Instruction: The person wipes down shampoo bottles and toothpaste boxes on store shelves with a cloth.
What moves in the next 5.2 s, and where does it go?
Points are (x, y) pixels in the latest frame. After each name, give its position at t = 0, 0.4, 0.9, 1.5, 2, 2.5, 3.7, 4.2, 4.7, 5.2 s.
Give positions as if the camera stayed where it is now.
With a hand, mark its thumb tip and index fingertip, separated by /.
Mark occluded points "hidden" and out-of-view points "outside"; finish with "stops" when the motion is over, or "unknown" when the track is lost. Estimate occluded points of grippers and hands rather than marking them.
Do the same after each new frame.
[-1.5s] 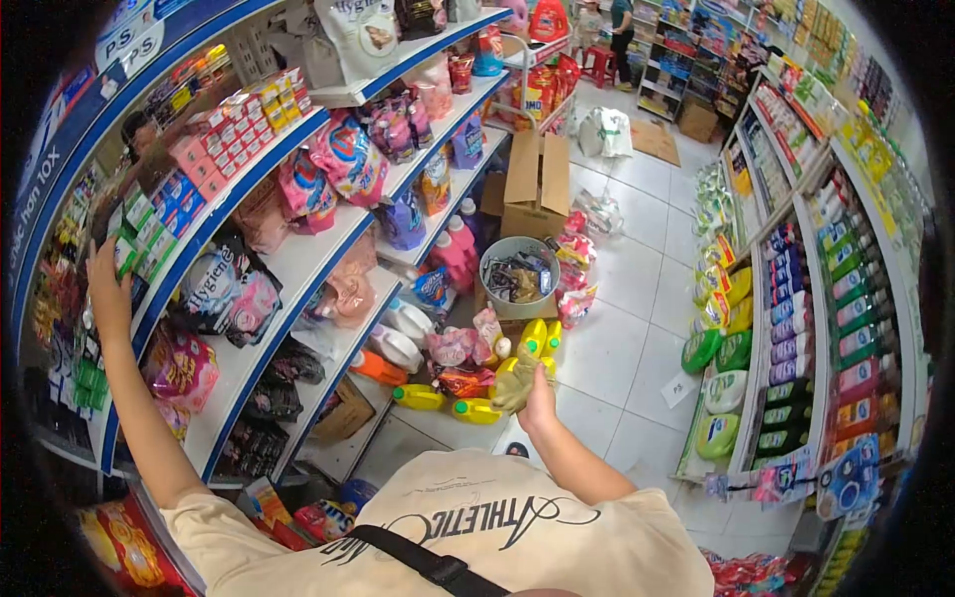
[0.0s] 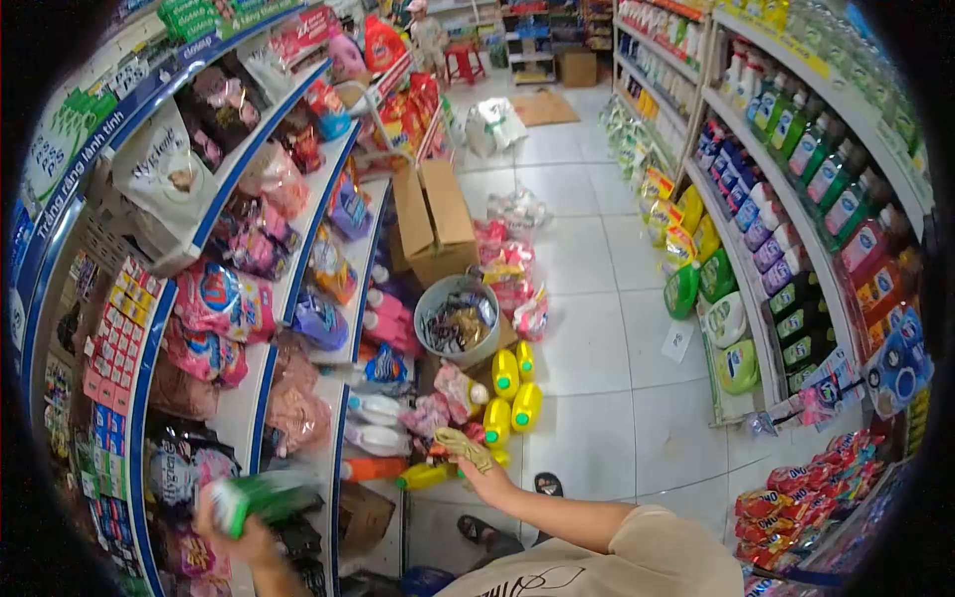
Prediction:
green and white P/S toothpaste box: (261, 498) (516, 459) (463, 495) outside (610, 551) (700, 432) (592, 520) (654, 506) (724, 413) (709, 453)
olive-yellow cloth: (463, 448) (528, 438) (484, 459) outside (595, 560) (694, 413) (590, 539) (669, 459) (736, 429) (709, 463)
left hand: (245, 507)/(207, 498) (539, 462)/(522, 447) (432, 512)/(414, 495) outside (579, 582)/(574, 574) (697, 437)/(691, 436) (561, 555)/(572, 541) (624, 527)/(643, 527) (709, 455)/(717, 444) (709, 486)/(696, 473)
right hand: (459, 458)/(455, 442) (528, 452)/(527, 440) (475, 469)/(470, 471) outside (616, 564)/(588, 571) (708, 423)/(691, 416) (611, 550)/(581, 551) (664, 484)/(659, 457) (744, 444)/(738, 419) (718, 478)/(704, 466)

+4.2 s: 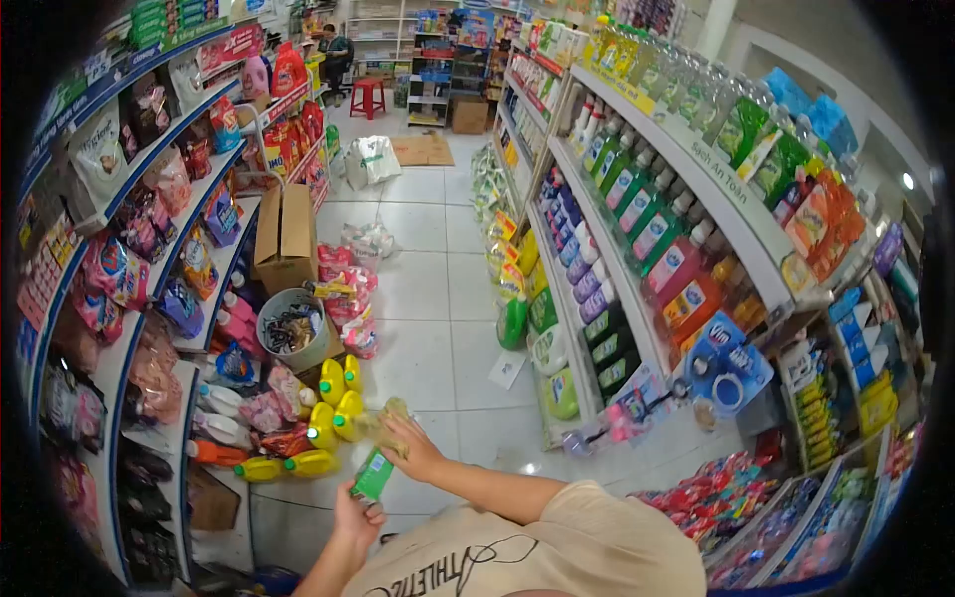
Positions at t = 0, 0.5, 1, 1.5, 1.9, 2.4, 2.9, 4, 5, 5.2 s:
green and white P/S toothpaste box: (378, 467) (429, 388) (419, 424) (343, 455) (260, 489) (270, 443) (257, 362) (225, 472) (237, 500) (231, 490)
olive-yellow cloth: (385, 424) (422, 395) (410, 428) (353, 392) (267, 496) (275, 407) (241, 335) (239, 458) (246, 485) (224, 473)
left hand: (349, 479)/(367, 484) (409, 421)/(424, 415) (415, 452)/(408, 441) (340, 487)/(328, 465) (277, 522)/(262, 511) (286, 487)/(264, 467) (280, 383)/(264, 373) (189, 451)/(191, 440) (202, 477)/(216, 493) (211, 491)/(220, 501)
right hand: (382, 447)/(374, 420) (438, 414)/(422, 386) (423, 445)/(404, 429) (348, 410)/(356, 388) (267, 513)/(260, 503) (259, 420)/(261, 433) (242, 357)/(233, 336) (236, 483)/(248, 479) (241, 496)/(247, 490) (217, 484)/(231, 483)

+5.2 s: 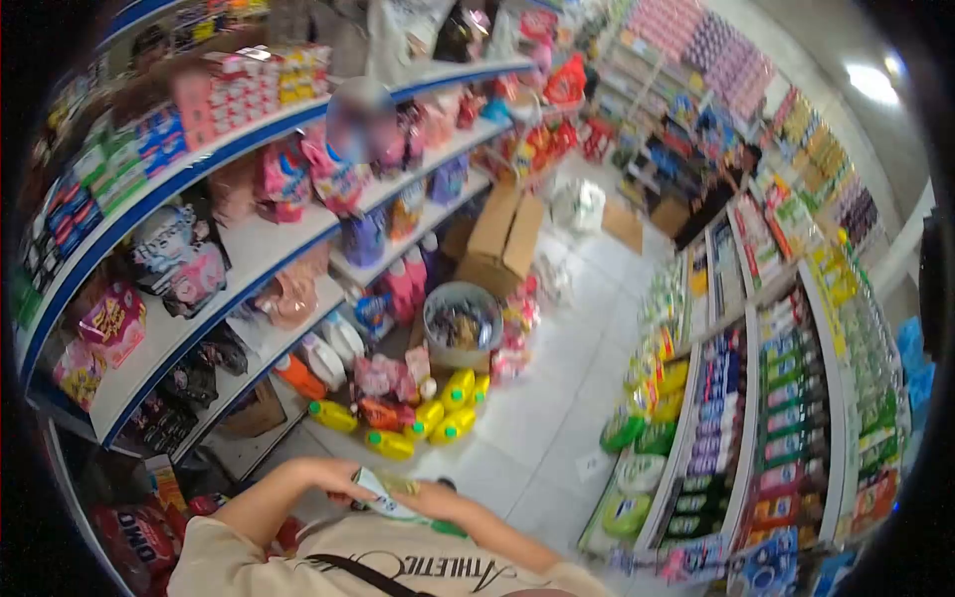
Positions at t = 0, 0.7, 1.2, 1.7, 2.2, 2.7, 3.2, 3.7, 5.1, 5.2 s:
green and white P/S toothpaste box: (400, 506) (500, 489) (511, 481) (513, 482) (496, 494) (490, 505) (494, 488) (537, 484) (619, 513) (635, 495)
olive-yellow cloth: (400, 485) (506, 475) (517, 468) (505, 462) (490, 473) (516, 491) (505, 472) (518, 478) (623, 505) (639, 487)
left hand: (376, 500)/(366, 502) (477, 474)/(467, 479) (489, 469)/(471, 475) (495, 470)/(473, 472) (475, 481)/(461, 484) (452, 484)/(453, 478) (485, 464)/(489, 468) (506, 488)/(506, 485) (602, 517)/(605, 519) (625, 491)/(623, 499)
right hand: (392, 498)/(394, 492) (508, 492)/(498, 483) (521, 485)/(506, 476) (517, 492)/(502, 470) (497, 505)/(482, 484) (516, 517)/(509, 499) (513, 497)/(503, 469) (529, 494)/(514, 478) (630, 502)/(621, 499) (643, 486)/(634, 482)

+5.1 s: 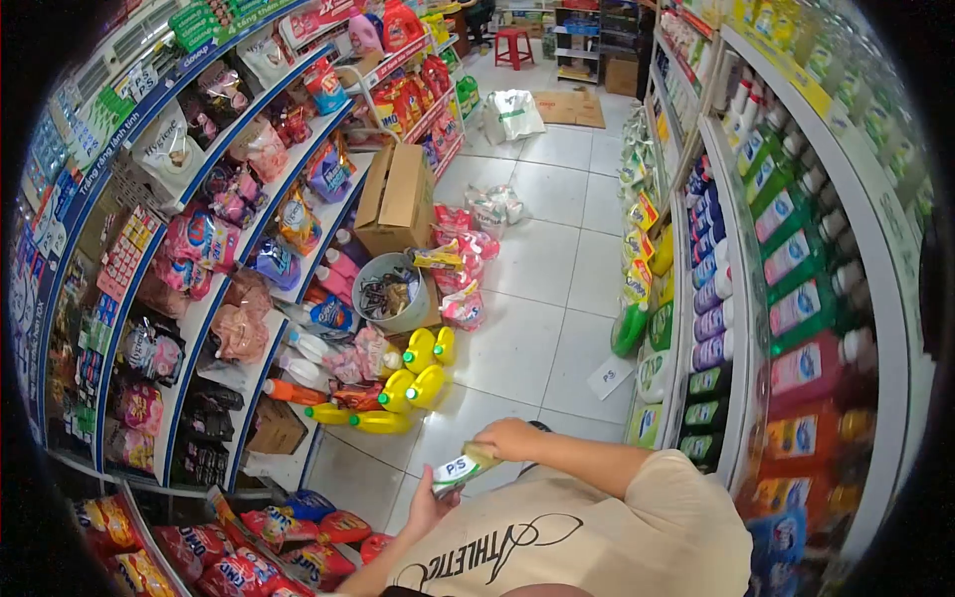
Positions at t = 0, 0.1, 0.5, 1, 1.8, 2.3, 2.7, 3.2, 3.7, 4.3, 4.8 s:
green and white P/S toothpaste box: (470, 464) (487, 440) (492, 385) (478, 368) (537, 301) (533, 225) (491, 174) (466, 170) (528, 151) (538, 100) (531, 71)
olive-yellow cloth: (479, 454) (500, 428) (469, 405) (461, 402) (564, 303) (557, 247) (510, 189) (465, 158) (493, 127) (527, 110) (531, 69)
left hand: (424, 469)/(449, 472) (444, 438)/(470, 445) (441, 403)/(463, 403) (432, 399)/(457, 394) (532, 283)/(513, 287) (527, 200)/(515, 190) (494, 151)/(476, 146) (472, 177)/(450, 184) (567, 172)/(555, 184) (565, 96)/(559, 103) (553, 69)/(547, 76)
right hand: (485, 450)/(479, 446) (503, 427)/(494, 422) (474, 399)/(461, 394) (454, 392)/(449, 391) (558, 287)/(554, 295) (542, 237)/(539, 243) (498, 180)/(491, 192) (454, 157)/(455, 167) (488, 124)/(489, 133) (530, 104)/(517, 115) (534, 64)/(527, 73)

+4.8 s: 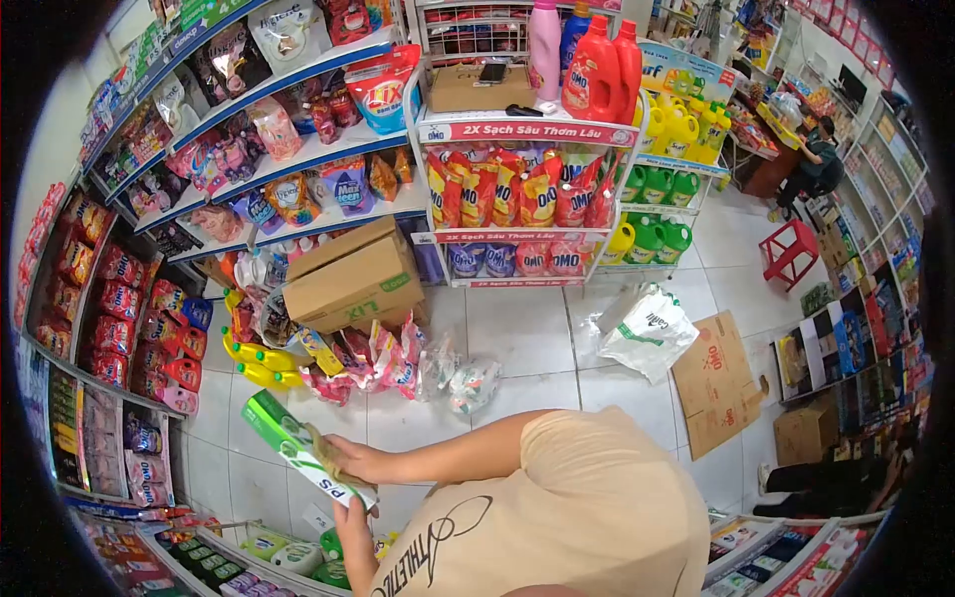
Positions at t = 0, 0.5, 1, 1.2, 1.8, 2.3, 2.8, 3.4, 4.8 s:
green and white P/S toothpaste box: (306, 452) (386, 542) (563, 589) (621, 558) (743, 458) (771, 425) (762, 439) (753, 458) (771, 403)
olive-yellow cloth: (324, 451) (389, 534) (562, 592) (629, 555) (746, 427) (746, 383) (729, 412) (733, 439) (794, 397)
left hand: (354, 496)/(349, 480) (444, 578)/(437, 560) outside/(539, 594) outside/(559, 593) (742, 481)/(730, 477) (802, 441)/(793, 440) (796, 442)/(793, 440) (774, 474)/(766, 472) (783, 435)/(763, 429)
right hand: (326, 458)/(314, 444) (396, 537)/(370, 531) (582, 596)/(544, 585) (647, 557)/(612, 549) (758, 432)/(733, 421) (754, 375)/(736, 376) (737, 411)/(720, 411) (739, 432)/(725, 442) (804, 391)/(784, 380)

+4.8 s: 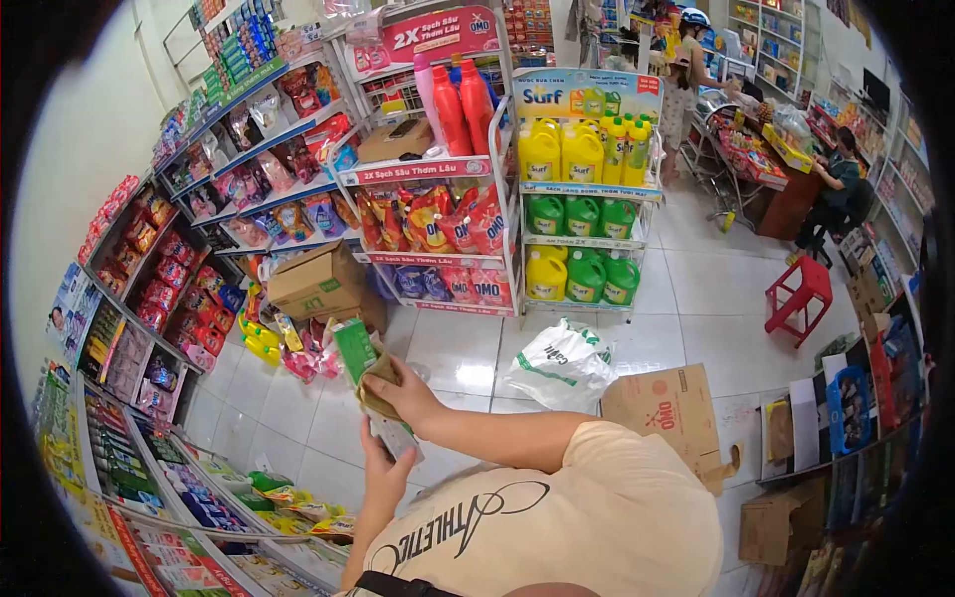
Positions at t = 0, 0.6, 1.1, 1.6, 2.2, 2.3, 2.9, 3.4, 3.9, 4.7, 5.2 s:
green and white P/S toothpaste box: (375, 388) (378, 379) (386, 391) (405, 421) (398, 440) (395, 440) (424, 429) (423, 459) (439, 461) (414, 459) (419, 455)
olive-yellow cloth: (379, 387) (371, 363) (379, 351) (393, 360) (394, 451) (387, 454) (376, 412) (396, 440) (419, 443) (407, 440) (388, 438)
left hand: (410, 450)/(371, 416) (389, 432)/(402, 415) (379, 445)/(396, 431) (422, 469)/(399, 429) (399, 477)/(365, 451) (398, 475)/(360, 443) (397, 450)/(392, 397) (396, 469)/(385, 424) (417, 454)/(395, 417) (371, 447)/(350, 407) (381, 447)/(355, 404)
right hand: (368, 375)/(368, 358) (374, 406)/(363, 364) (383, 389)/(365, 355) (389, 396)/(380, 364) (396, 474)/(392, 458) (389, 478)/(385, 463) (385, 417)/(392, 422) (394, 440)/(400, 446) (411, 441)/(412, 450) (401, 442)/(409, 452) (386, 442)/(383, 449)

